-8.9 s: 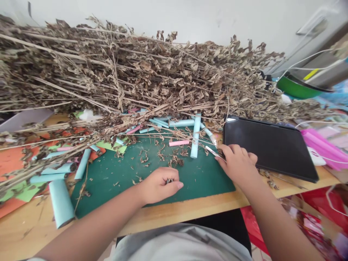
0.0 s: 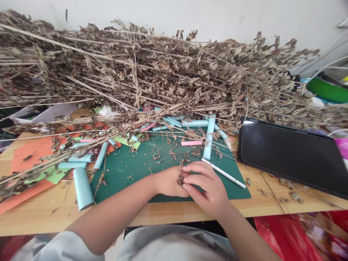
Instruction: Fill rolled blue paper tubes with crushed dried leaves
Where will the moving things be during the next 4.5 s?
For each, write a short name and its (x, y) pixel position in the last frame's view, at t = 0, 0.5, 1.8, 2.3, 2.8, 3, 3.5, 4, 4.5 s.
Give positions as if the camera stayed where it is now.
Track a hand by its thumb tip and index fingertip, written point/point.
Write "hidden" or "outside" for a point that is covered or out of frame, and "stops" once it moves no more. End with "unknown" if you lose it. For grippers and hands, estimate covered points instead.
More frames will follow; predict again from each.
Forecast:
dried leaf clump: (181, 177) (182, 181) (182, 182) (194, 175) hidden hidden hidden hidden hidden
left hand: (190, 192)/(191, 194) (193, 196)/(185, 192) (189, 192)/(189, 194) (195, 193)/(180, 187) unknown
right hand: (186, 183)/(184, 185) (192, 189)/(188, 183) (186, 183)/(173, 176) (199, 169)/(196, 169) (206, 177)/(200, 168) (220, 172)/(212, 155) (216, 146)/(226, 166) (208, 161)/(212, 166) (195, 173)/(194, 175)

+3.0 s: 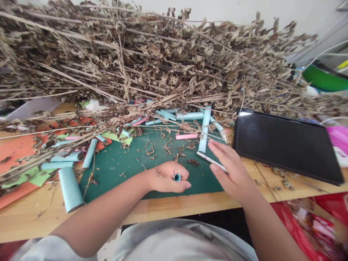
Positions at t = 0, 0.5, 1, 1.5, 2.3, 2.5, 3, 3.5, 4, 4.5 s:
left hand: (189, 186)/(174, 185) (189, 187)/(173, 184) (189, 186)/(175, 185) (189, 186)/(175, 185) (189, 185)/(174, 184) (190, 185)/(175, 184) (190, 185)/(175, 184) (190, 185)/(175, 184) (190, 186)/(175, 184) (189, 186)/(182, 186)
right hand: (215, 165)/(207, 148) (211, 138)/(222, 159) (203, 154)/(207, 160) (190, 167)/(189, 169) (198, 164)/(193, 165) (199, 163)/(189, 160) (194, 161)/(197, 170) (195, 162)/(189, 162) (193, 160)/(195, 170) (190, 171)/(171, 175)

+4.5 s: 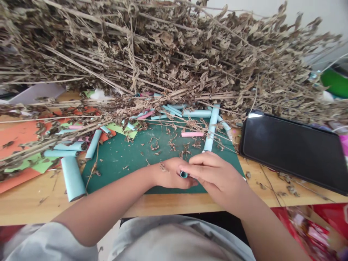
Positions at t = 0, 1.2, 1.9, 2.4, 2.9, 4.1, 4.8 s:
left hand: (193, 184)/(186, 183) (191, 186)/(184, 185) (199, 187)/(183, 184) (182, 172)/(173, 175) unknown
right hand: (198, 169)/(178, 172) (186, 175)/(182, 178) (216, 160)/(215, 154) (160, 172)/(161, 171) (189, 164)/(186, 167) (211, 167)/(208, 163) (192, 172)/(190, 174)

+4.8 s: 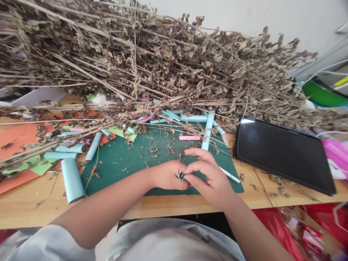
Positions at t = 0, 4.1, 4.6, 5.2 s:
thin white stick: (226, 173) (174, 184) (202, 181) (222, 178)
right hand: (190, 173)/(188, 175) (164, 183)/(197, 187) (217, 160)/(192, 184) (224, 179)/(212, 171)

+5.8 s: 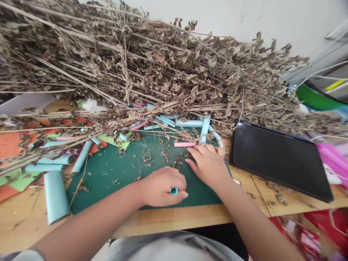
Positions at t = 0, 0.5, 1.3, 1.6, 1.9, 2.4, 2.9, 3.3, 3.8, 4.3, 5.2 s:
dried leaf sprig: hidden hidden (170, 184) (168, 184) (170, 185) (173, 183) (172, 184) (177, 186) (178, 188) (171, 189) (173, 193)
right hand: (190, 158)/(190, 151) (194, 160)/(192, 164) (180, 187)/(177, 192) (179, 187)/(173, 189) (179, 187)/(175, 191) (180, 188)/(177, 184) (180, 189)/(176, 193) (188, 186)/(183, 187) (191, 190)/(178, 185) (187, 197)/(172, 193) (184, 192)/(171, 193)

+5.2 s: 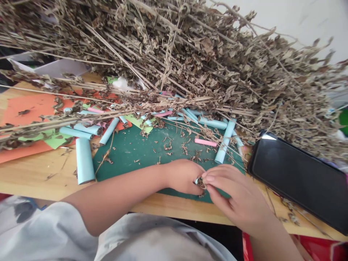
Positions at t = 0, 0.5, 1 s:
right hand: (211, 185)/(202, 183) (206, 185)/(202, 190) (206, 185)/(205, 189)

